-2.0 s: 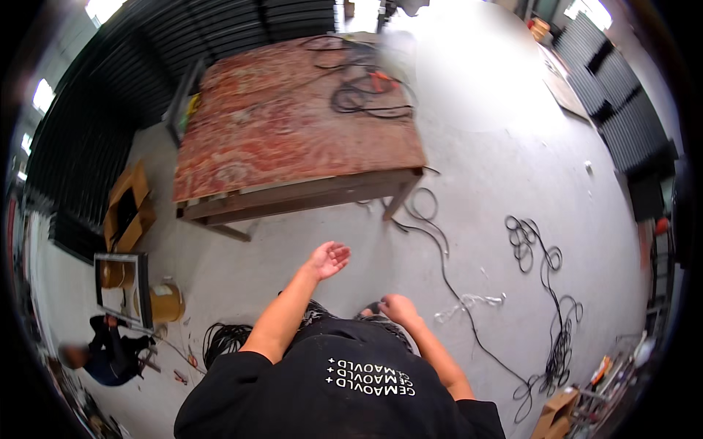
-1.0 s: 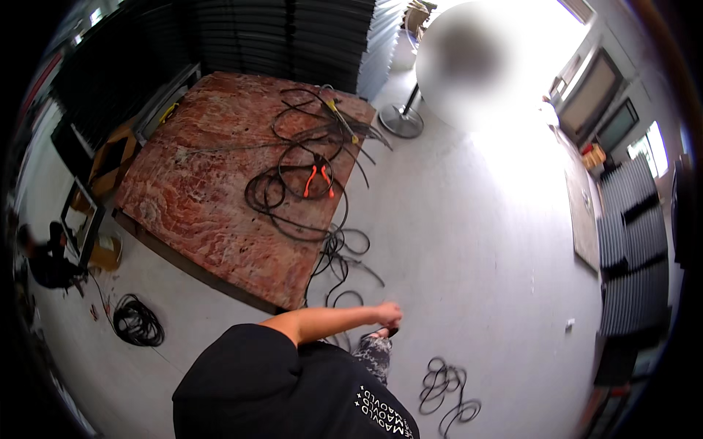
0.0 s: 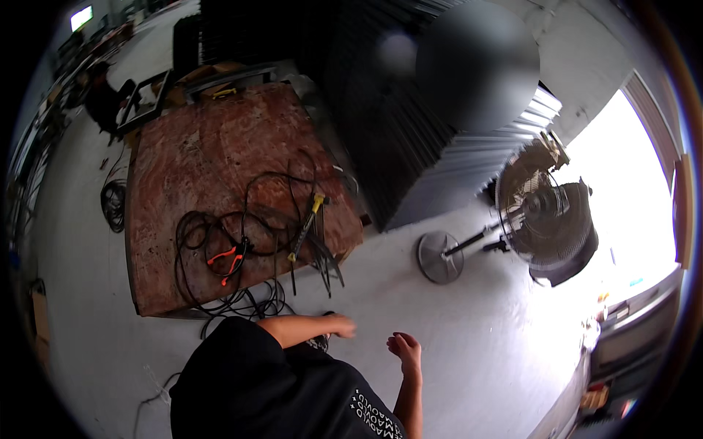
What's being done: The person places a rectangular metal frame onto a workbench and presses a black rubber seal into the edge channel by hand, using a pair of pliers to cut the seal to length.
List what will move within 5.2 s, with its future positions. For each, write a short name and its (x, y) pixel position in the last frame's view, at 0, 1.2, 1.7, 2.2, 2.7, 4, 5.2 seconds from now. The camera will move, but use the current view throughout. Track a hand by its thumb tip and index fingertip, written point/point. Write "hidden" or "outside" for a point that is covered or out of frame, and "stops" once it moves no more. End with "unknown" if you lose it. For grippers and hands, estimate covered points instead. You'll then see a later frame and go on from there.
dark grey rectangular metal frame: hidden hidden (500, 58) (485, 48) (467, 62) (402, 125) (242, 326)
left hand: (360, 340)/(355, 338) (397, 231)/(390, 236) (403, 189)/(403, 195) (376, 192)/(381, 197) (431, 114)/(439, 125) (329, 183)/(339, 183) outside
right hand: (409, 341)/(405, 339) (432, 127)/(427, 126) (505, 64)/(505, 59) (495, 73)/(497, 70) (465, 76)/(477, 80) (515, 84)/(515, 73) (330, 145)/(325, 133)

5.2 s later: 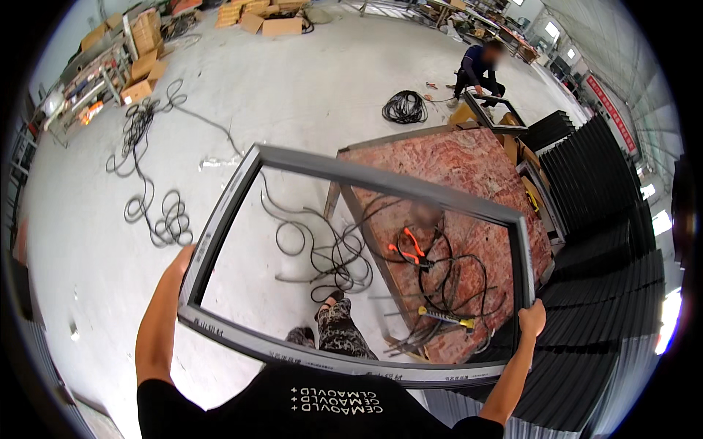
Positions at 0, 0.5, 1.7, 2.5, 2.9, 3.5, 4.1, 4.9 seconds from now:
dark grey rectangular metal frame: (362, 263) (374, 206) (473, 149) (474, 160) (474, 168) (481, 174) (493, 179) (493, 186)
left hand: (204, 244)/(213, 252) (225, 168)/(229, 179) (385, 131)/(382, 135) (402, 85)/(406, 72) (430, 109)/(436, 103) (441, 137)/(436, 135) (461, 143)/(454, 140) (465, 153)/(456, 147)
right hand: (527, 312)/(535, 304) (494, 266)/(498, 265) (431, 144)/(436, 149) (424, 137)/(422, 149) (419, 135)/(416, 146) (419, 138)/(409, 145) (438, 143)/(428, 147) (442, 144)/(432, 149)

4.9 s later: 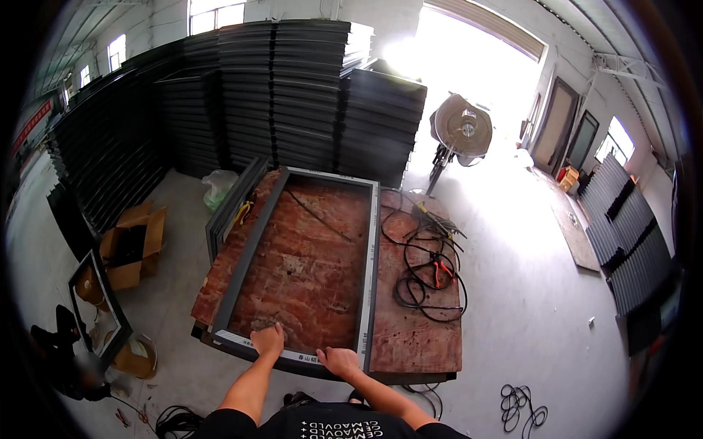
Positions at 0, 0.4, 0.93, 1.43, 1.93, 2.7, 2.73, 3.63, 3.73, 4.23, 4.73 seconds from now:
dark grey rectangular metal frame: (308, 263) (296, 268) (303, 272) (299, 273) (298, 272) (299, 274) (297, 273) (293, 274) (297, 272) (294, 278) (303, 273)
right hand: (319, 351)/(329, 357) (322, 350)/(332, 355) (326, 349)/(337, 354) (324, 350)/(335, 356) (325, 349)/(335, 355) (324, 349)/(333, 352) (325, 348)/(333, 351) (311, 306)/(313, 298) (311, 315)/(309, 305) (264, 315)/(254, 303) (354, 313)/(357, 311)

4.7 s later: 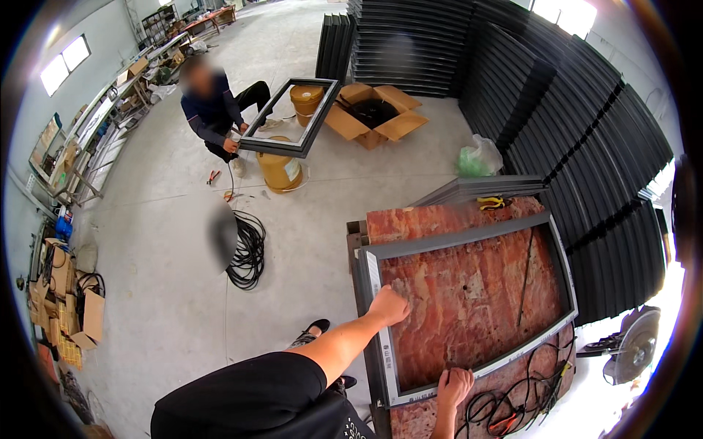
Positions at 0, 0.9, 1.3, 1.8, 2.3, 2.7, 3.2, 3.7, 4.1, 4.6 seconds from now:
dark grey rectangular metal frame: (472, 305) (470, 304) (460, 310) (459, 308) (453, 307) stops
right hand: (448, 372)/(451, 374) (451, 360)/(451, 369) (434, 364)/(438, 372) stops

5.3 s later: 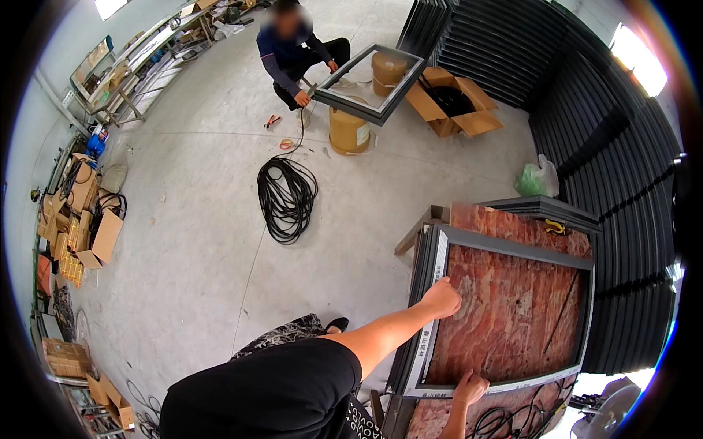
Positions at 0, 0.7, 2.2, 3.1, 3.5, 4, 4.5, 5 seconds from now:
dark grey rectangular metal frame: (509, 315) (508, 316) (502, 321) (510, 324) (508, 329) (505, 320) stops
long black rubber seal strip: (501, 421) (501, 421) (501, 421) (483, 424) (512, 431) (504, 415) (485, 426) (484, 422)
left hand: (457, 302)/(448, 305) (459, 302)/(448, 304) (451, 291)/(439, 289) (440, 336)/(432, 338) (440, 334)/(432, 337) (427, 366)/(438, 374) (416, 407)/(406, 417) (444, 409)/(451, 399)
right hand: (472, 371)/(470, 380) (473, 371)/(469, 381) (466, 366)/(459, 376) (513, 426)/(526, 420) (538, 391)/(534, 384) (429, 434)/(433, 428) outside outside

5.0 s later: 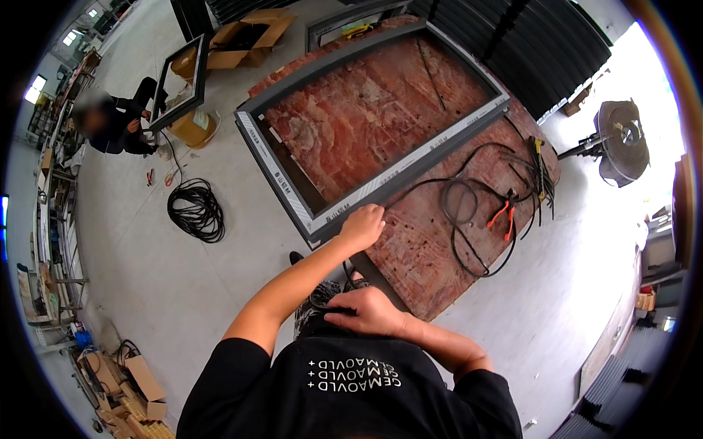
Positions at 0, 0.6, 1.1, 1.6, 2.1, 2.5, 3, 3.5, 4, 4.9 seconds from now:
long black rubber seal strip: (412, 198) (426, 170) (393, 197) (353, 221) (389, 216) (428, 205) (427, 203) (432, 205) (419, 208) (387, 214)
orange-handled pliers: (504, 214) (504, 214) (504, 214) (504, 214) (504, 214) (504, 214) (507, 209) (528, 221) (396, 256) (364, 262)
left hand: (383, 223)/(381, 211) (306, 123)/(317, 130) (185, 132)/(192, 136) (250, 123)/(286, 117) (347, 186)/(362, 182) (272, 167)/(288, 165) (343, 239)/(350, 244) (371, 234)/(377, 242) (363, 246)/(359, 243) (341, 255)/(339, 248)
right hand: (331, 320)/(332, 309) (523, 200)/(522, 197) (589, 210)/(586, 214) (412, 196)/(417, 175) (356, 206)/(352, 207) (458, 203)/(458, 202) (502, 210)/(513, 218) (540, 204)/(535, 207) (392, 279)/(390, 266) (373, 275)/(367, 252)

